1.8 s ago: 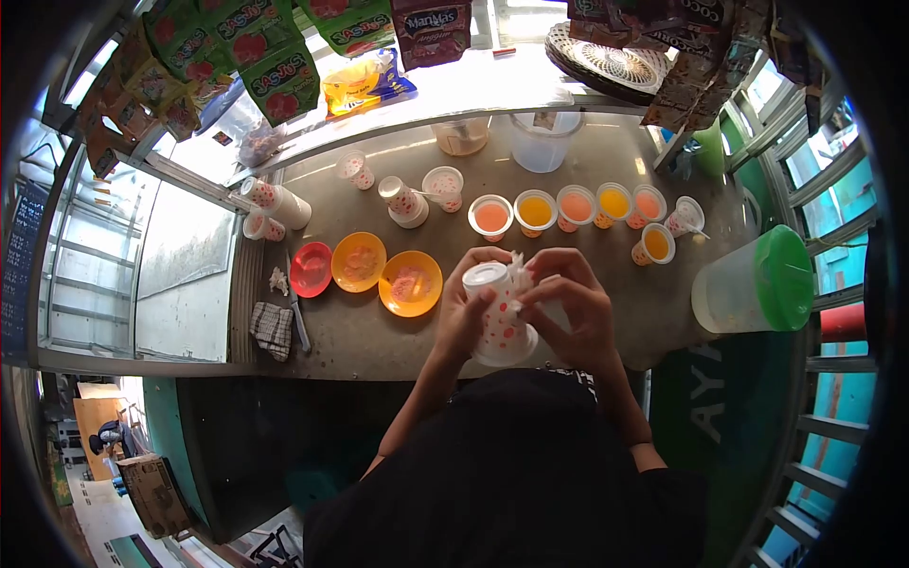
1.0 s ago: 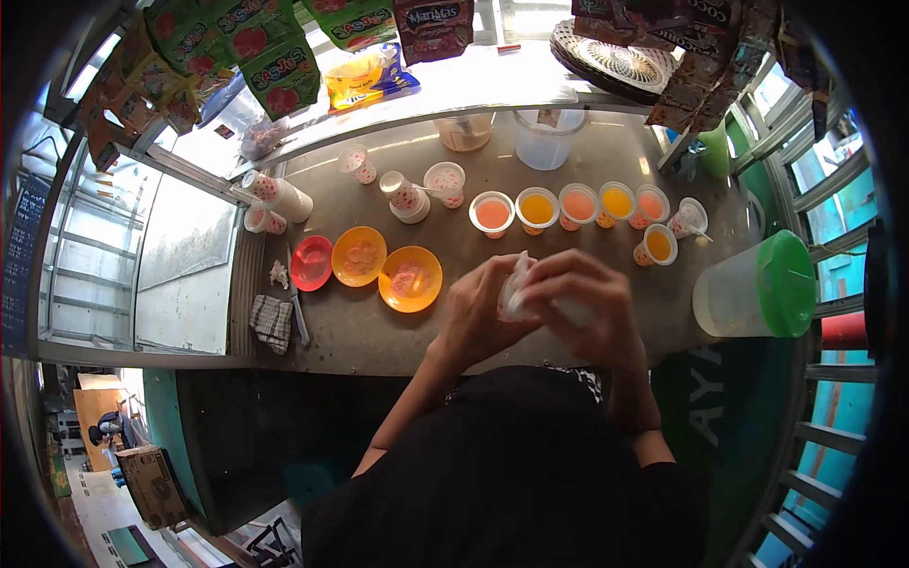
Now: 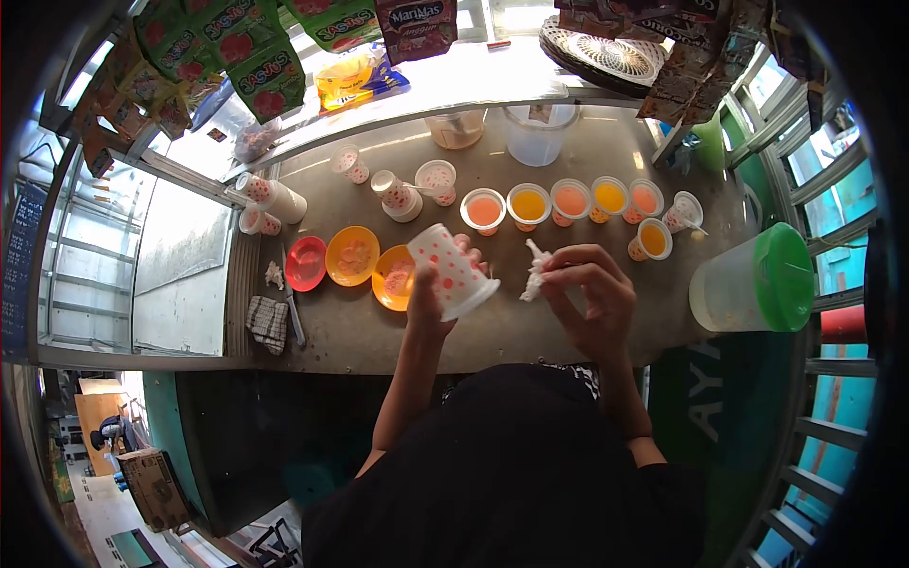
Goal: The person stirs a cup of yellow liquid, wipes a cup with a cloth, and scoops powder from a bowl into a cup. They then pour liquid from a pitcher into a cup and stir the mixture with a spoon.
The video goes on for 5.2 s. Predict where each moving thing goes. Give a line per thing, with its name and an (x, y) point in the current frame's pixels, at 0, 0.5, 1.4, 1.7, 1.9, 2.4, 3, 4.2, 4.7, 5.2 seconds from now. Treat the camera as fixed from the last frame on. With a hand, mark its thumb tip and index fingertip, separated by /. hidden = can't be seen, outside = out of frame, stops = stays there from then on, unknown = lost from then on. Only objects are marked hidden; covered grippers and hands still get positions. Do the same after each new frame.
white plastic cup with red dots: (452, 273) (488, 294) (492, 300) (489, 293) (489, 311) (487, 305) (485, 302) (502, 278) (502, 288) (496, 320)
crumpled white tissue: (535, 273) (490, 254) (512, 297) (508, 263) (511, 319) (514, 307) (515, 291) (540, 270) (536, 286) (521, 274)
left hand: (415, 268)/(443, 237) (487, 287)/(500, 257) (490, 285)/(503, 270) (492, 282)/(501, 253) (486, 289)/(487, 251) (460, 267)/(489, 257) (424, 279)/(482, 256) (507, 309)/(481, 280) (512, 308)/(499, 292) (485, 348)/(494, 337)
right hand: (541, 285)/(547, 279) (501, 267)/(502, 258) (525, 306)/(525, 295) (521, 288)/(518, 276) (525, 325)/(516, 315) (528, 308)/(521, 296) (525, 297)/(509, 290) (546, 277)/(549, 268) (537, 293)/(543, 282) (528, 282)/(531, 274)

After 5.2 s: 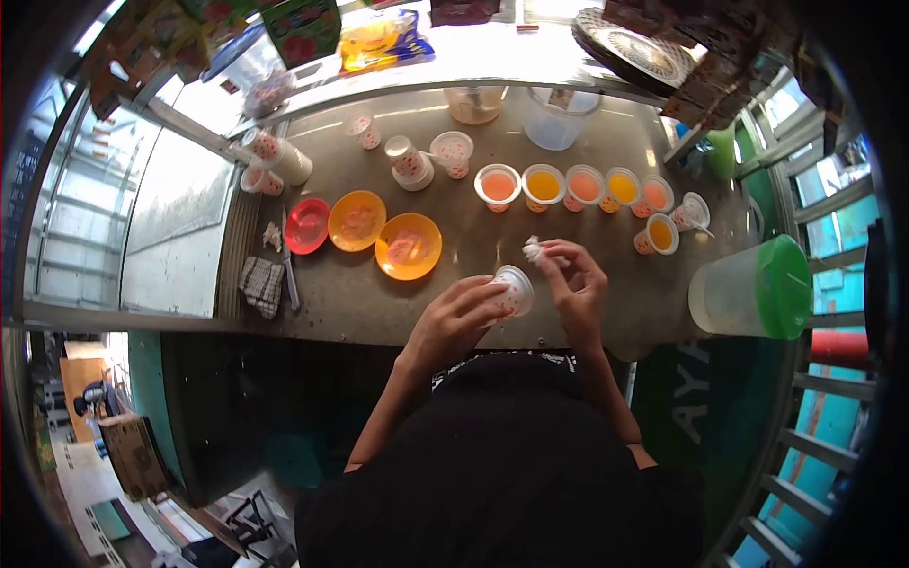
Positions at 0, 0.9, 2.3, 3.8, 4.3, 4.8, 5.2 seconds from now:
white plastic cup with red dots: (508, 294) (356, 252) (354, 261) (357, 245) (359, 253) (355, 254) (315, 246)
crumpled white tissue: (534, 251) (456, 285) stops
white plastic spoon: (438, 158) (438, 158) (430, 228) (418, 222) (387, 252) (389, 242) (419, 237)
left hand: (494, 322)/(506, 310) (355, 257)/(371, 256) (358, 255)/(371, 249) (379, 265)/(356, 235) (385, 271)/(360, 241) (384, 268)/(360, 239) (344, 260)/(320, 239)
right hand: (543, 259)/(546, 251) (424, 192)/(432, 165) (449, 234)/(442, 228) (450, 220)/(436, 218) (410, 266)/(393, 256) (415, 256)/(403, 243) (433, 272)/(421, 251)

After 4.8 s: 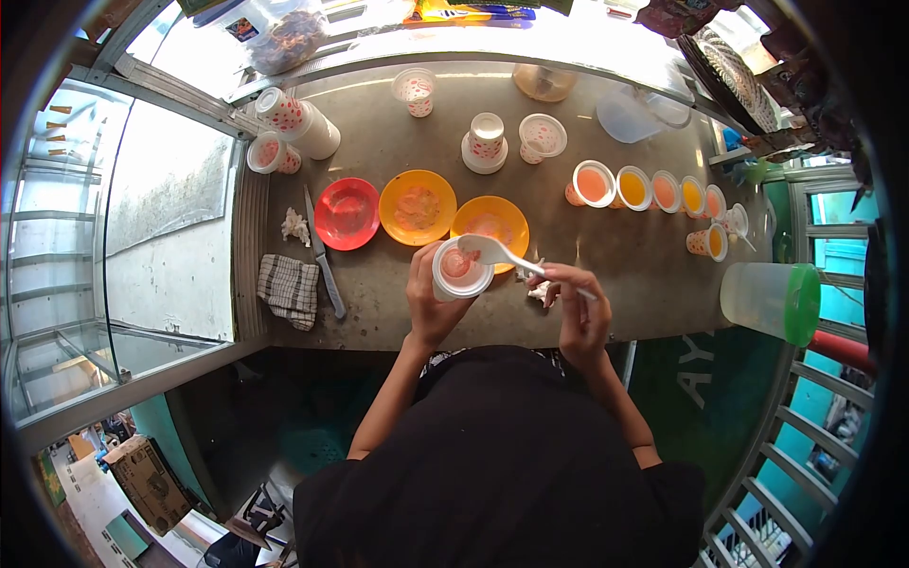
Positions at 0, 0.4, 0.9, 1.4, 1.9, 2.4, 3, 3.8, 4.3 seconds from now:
white plastic cup with red dots: (460, 270) (398, 257) (426, 264) (428, 266) (455, 268) (509, 279) (672, 278) (692, 280) (692, 280)
white plastic spoon: (523, 264) (523, 243) (516, 243) (510, 250) (519, 263) (533, 249) stops
translucent dotted cup of white powder: (734, 220) (734, 220) (734, 220) (734, 220) (734, 220) (734, 220) (734, 220) (737, 225) (761, 262)
slim white plastic spoon: (744, 237) (744, 237) (744, 237) (744, 237) (744, 237) (744, 237) (744, 237) (746, 238) (767, 301)
left hand: (480, 278)/(454, 246) (422, 266)/(390, 240) (450, 274)/(419, 251) (440, 282)/(412, 251) (465, 283)/(437, 246) (520, 291)/(496, 252) (657, 296)/(661, 260) (651, 310)/(668, 253) (721, 285)/(728, 228)
right hand: (560, 285)/(548, 270) (539, 284)/(532, 262) (540, 264)/(531, 250) (535, 260)/(525, 252) (548, 284)/(537, 274) (551, 266)/(544, 249) (728, 278)/(729, 273) (731, 235)/(735, 228) (750, 282)/(763, 272)

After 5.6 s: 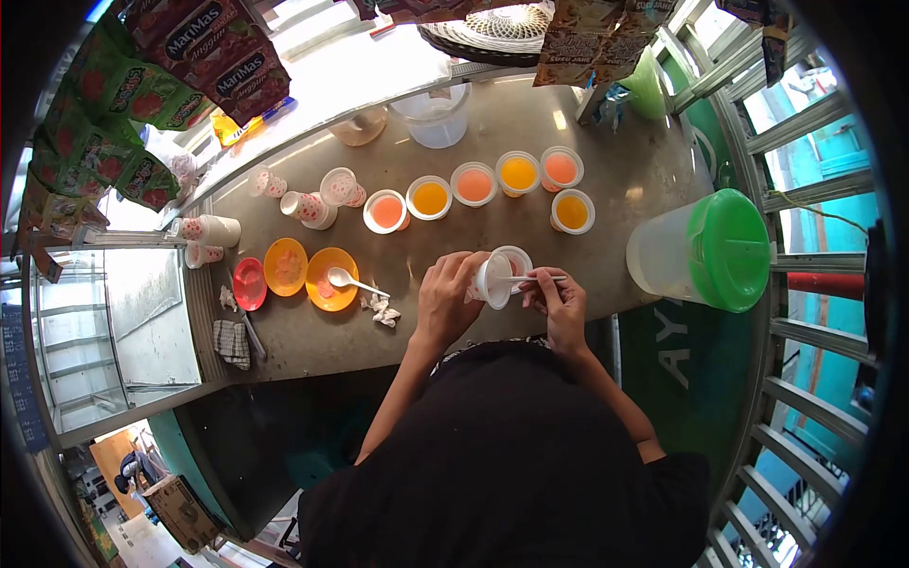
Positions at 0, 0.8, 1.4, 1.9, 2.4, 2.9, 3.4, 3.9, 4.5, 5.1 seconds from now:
translucent dotted cup of white powder: (486, 280) (471, 273) (489, 277) (465, 272) (486, 272) (488, 275) (462, 269) (490, 270) (487, 274) (448, 265)
slim white plastic spoon: (527, 278) (527, 277) (531, 278) (545, 271) (519, 275) (532, 277) (545, 268) (516, 270) (529, 274) (548, 273)
left hand: (481, 291)/(487, 257) (468, 286)/(465, 250) (484, 289)/(487, 255) (461, 286)/(461, 252) (479, 283)/(485, 252) (481, 284)/(489, 254) (456, 282)/(456, 248) (482, 280)/(489, 250) (481, 281)/(489, 253) (450, 282)/(439, 246)
right hand: (543, 272)/(528, 273) (560, 288)/(552, 280) (546, 270)/(532, 271) (581, 273)/(568, 270) (537, 279)/(524, 271) (549, 272)/(534, 271) (580, 272)/(567, 268) (530, 275)/(520, 269) (552, 269)/(538, 268) (576, 282)/(566, 277)

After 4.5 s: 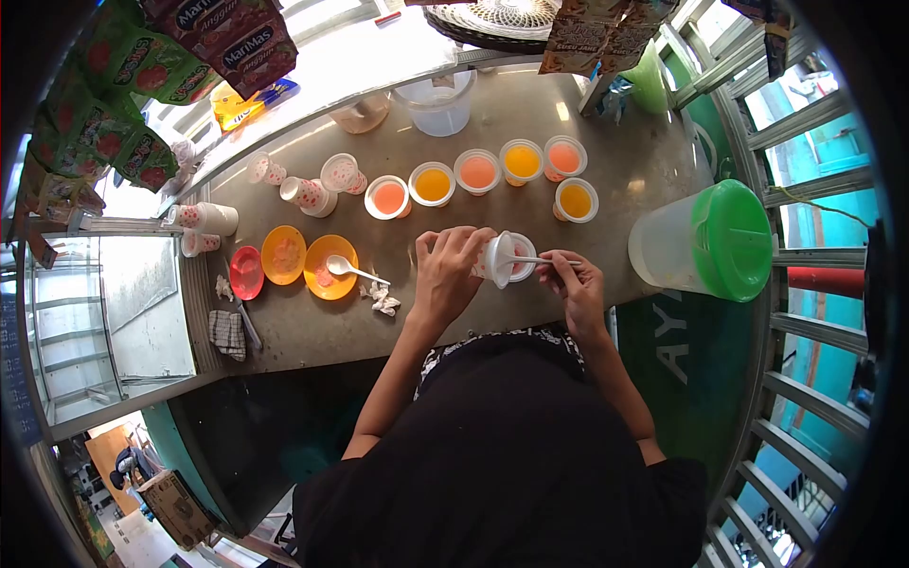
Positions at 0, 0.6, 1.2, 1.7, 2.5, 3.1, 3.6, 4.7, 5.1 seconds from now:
white plastic spoon: (357, 271) (357, 271) (357, 271) (357, 271) (357, 271) (357, 271) (360, 271) (526, 278) (521, 275)
translucent dotted cup of white powder: (491, 260) (451, 251) (471, 261) (494, 236) (466, 290) (608, 255) stops
slim white plastic spoon: (534, 260) (554, 258) (565, 251) (605, 254) (514, 273) (640, 241) (633, 243) stops
left hand: (485, 267)/(493, 238) (453, 268)/(443, 231) (466, 266)/(469, 235) (486, 236)/(514, 224) (493, 309)/(471, 269) (401, 292)/(380, 272) (374, 275)/(385, 282) (532, 287)/(551, 303) (489, 278)/(475, 264)
right hand: (557, 255)/(542, 255) (581, 269)/(571, 264) (600, 263)/(587, 257) (640, 272)/(626, 263) (546, 268)/(533, 252) (581, 251)/(647, 237) (590, 249)/(645, 251) (693, 299)/(705, 293) (777, 272)/(756, 249)

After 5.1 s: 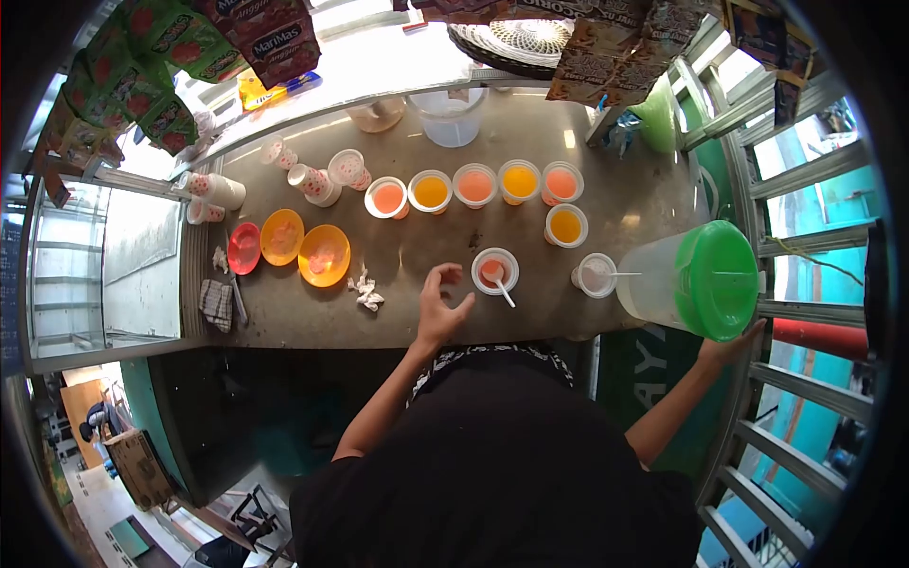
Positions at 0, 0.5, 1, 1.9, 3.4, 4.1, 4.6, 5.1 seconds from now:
white plastic cup with red dots: (494, 271) (489, 273) (418, 269) (422, 265) (431, 266) (443, 267) (458, 258) (466, 272)
white plastic spoon: (503, 290) (494, 291) (427, 283) (433, 281) (442, 281) (451, 288) (465, 286) (474, 277)
clear pitcher with green lid: (689, 280) (691, 281) (692, 283) (664, 287) (682, 296) (702, 274) (686, 277) (686, 277)
left hand: (471, 288)/(460, 273) (500, 286)/(489, 257) (443, 277)/(422, 258) (442, 270)/(419, 254) (450, 277)/(430, 254) (460, 278)/(434, 250) (476, 275)/(444, 233) (484, 287)/(457, 246)
right hand: (760, 321)/(743, 296) (761, 292)/(747, 278) (744, 287)/(740, 261) (675, 290)/(701, 257) (715, 301)/(734, 273) (765, 298)/(757, 282) (516, 332)/(559, 280) (495, 284)/(494, 282)

